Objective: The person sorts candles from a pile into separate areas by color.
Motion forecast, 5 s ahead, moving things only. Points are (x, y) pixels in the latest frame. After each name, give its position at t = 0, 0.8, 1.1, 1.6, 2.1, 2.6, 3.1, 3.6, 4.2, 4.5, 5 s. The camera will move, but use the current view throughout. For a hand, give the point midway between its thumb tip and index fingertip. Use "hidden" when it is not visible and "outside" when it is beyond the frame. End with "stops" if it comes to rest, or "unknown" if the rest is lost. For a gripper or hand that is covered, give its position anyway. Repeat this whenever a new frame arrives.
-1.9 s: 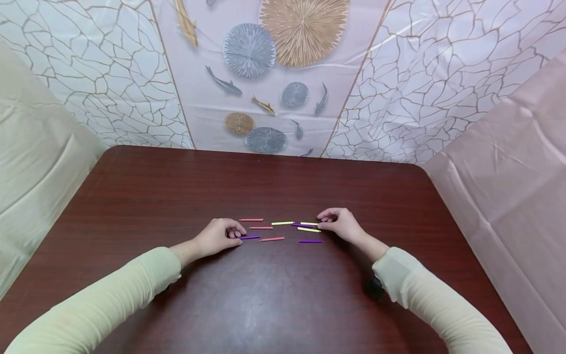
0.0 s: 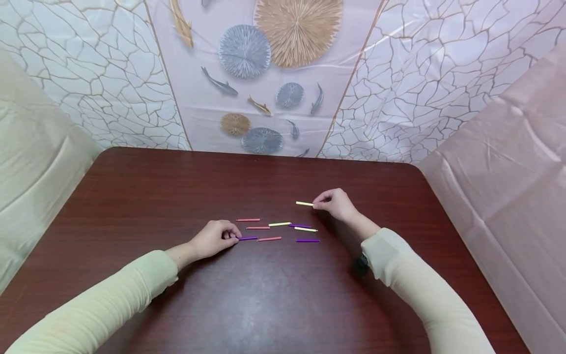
yellow candle: (305, 204) (291, 194) stops
purple candle: (248, 238) (246, 238) (247, 238) (247, 238) (248, 239) (248, 238) (248, 237) (246, 214) (246, 192) stops
left hand: (245, 238) (245, 238) (245, 238) (244, 238) (245, 238) (246, 238) (246, 237) (243, 215) (245, 192) stops
right hand: (319, 205) (305, 194) (304, 196) (308, 192) (324, 207) (323, 237) stops

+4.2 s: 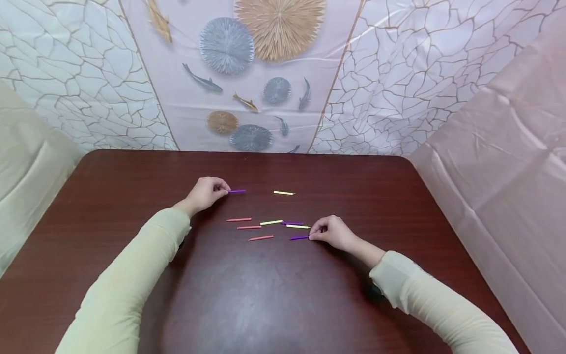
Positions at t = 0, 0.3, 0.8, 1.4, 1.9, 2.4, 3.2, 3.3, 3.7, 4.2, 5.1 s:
purple candle: (300, 238) (300, 238) (300, 238) (300, 238) (299, 238) (299, 238) (299, 238) (299, 237) (297, 229) (276, 200) (239, 197)
coral red candle: (240, 219) (240, 219) (240, 219) (240, 219) (240, 219) (241, 220) (241, 221) (241, 221) (239, 223) (237, 226) (234, 230)
left hand: (235, 192) (233, 193) (231, 191) (236, 209) (238, 220) (238, 222) (237, 222) (237, 222) (236, 224) (233, 227) (231, 229)

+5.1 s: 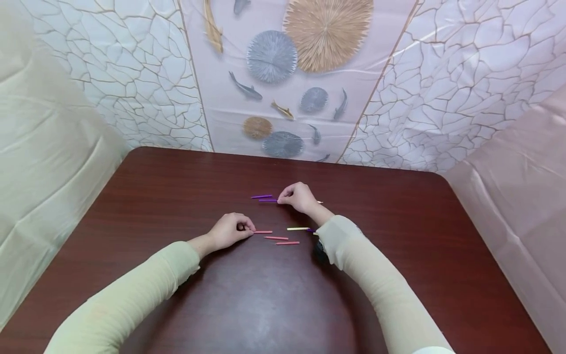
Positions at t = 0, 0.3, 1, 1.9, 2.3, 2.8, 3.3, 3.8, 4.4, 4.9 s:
coral red candle: (263, 232) (262, 232) (262, 232) (263, 231) (263, 231) (263, 231) (263, 232) (251, 211) (235, 199) (234, 200)
left hand: (260, 231) (260, 231) (259, 231) (260, 232) (260, 231) (260, 231) (259, 231) (248, 211) (232, 199) (231, 201)
right hand: (283, 200) (279, 201) (280, 197) (330, 219) (338, 232) stops

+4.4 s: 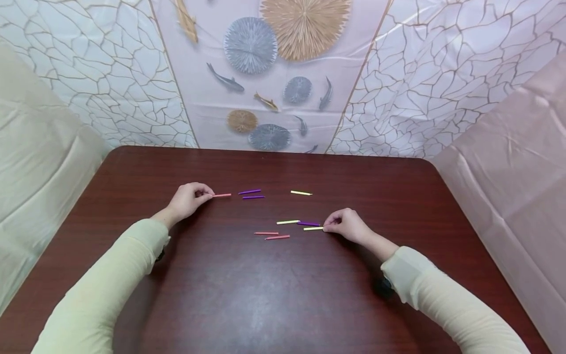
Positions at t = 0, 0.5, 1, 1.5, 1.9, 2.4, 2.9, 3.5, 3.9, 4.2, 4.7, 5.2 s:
yellow candle: (314, 228) (313, 228) (313, 228) (313, 229) (313, 228) (313, 228) (313, 228) (313, 218) (310, 202) (305, 195) (301, 198) (302, 199)
left hand: (219, 197) (218, 198) (219, 192) (252, 208) (264, 230) stops
right hand: (329, 228) (329, 228) (329, 228) (329, 228) (329, 228) (328, 228) (328, 227) (328, 219) (325, 203) (321, 197) (316, 199) (317, 199)

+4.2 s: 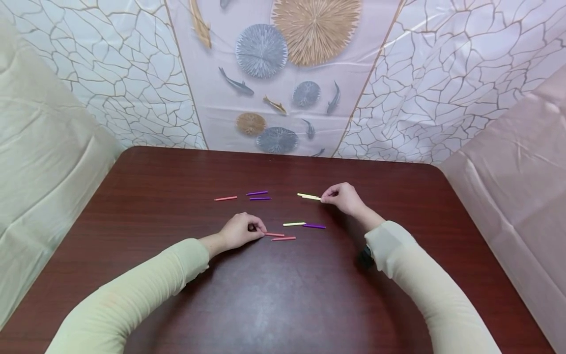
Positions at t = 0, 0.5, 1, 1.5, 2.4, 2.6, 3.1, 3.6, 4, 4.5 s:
coral red candle: (274, 234) (274, 234) (273, 234) (274, 235) (273, 235) (273, 235) (267, 231) (240, 204) (228, 203) (226, 206)
left hand: (271, 233) (270, 233) (270, 233) (270, 233) (270, 233) (270, 232) (264, 228) (237, 204) (225, 203) (224, 207)
right hand: (327, 199) (323, 201) (323, 201) (329, 209) (329, 226) stops

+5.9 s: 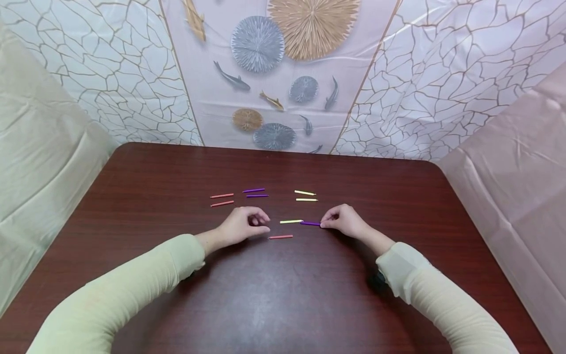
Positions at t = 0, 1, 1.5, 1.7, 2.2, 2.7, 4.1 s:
purple candle: (310, 223) (310, 223) (311, 224) (311, 224) (309, 219) (287, 201) (261, 203)
coral red candle: (281, 237) (281, 236) (282, 236) (282, 236) (280, 240) (274, 242) (272, 244)
left hand: (274, 225) (280, 237) (280, 236) (280, 237) (278, 239) (272, 241) (269, 242)
right hand: (327, 224) (326, 224) (326, 224) (326, 224) (324, 219) (303, 202) (277, 199)

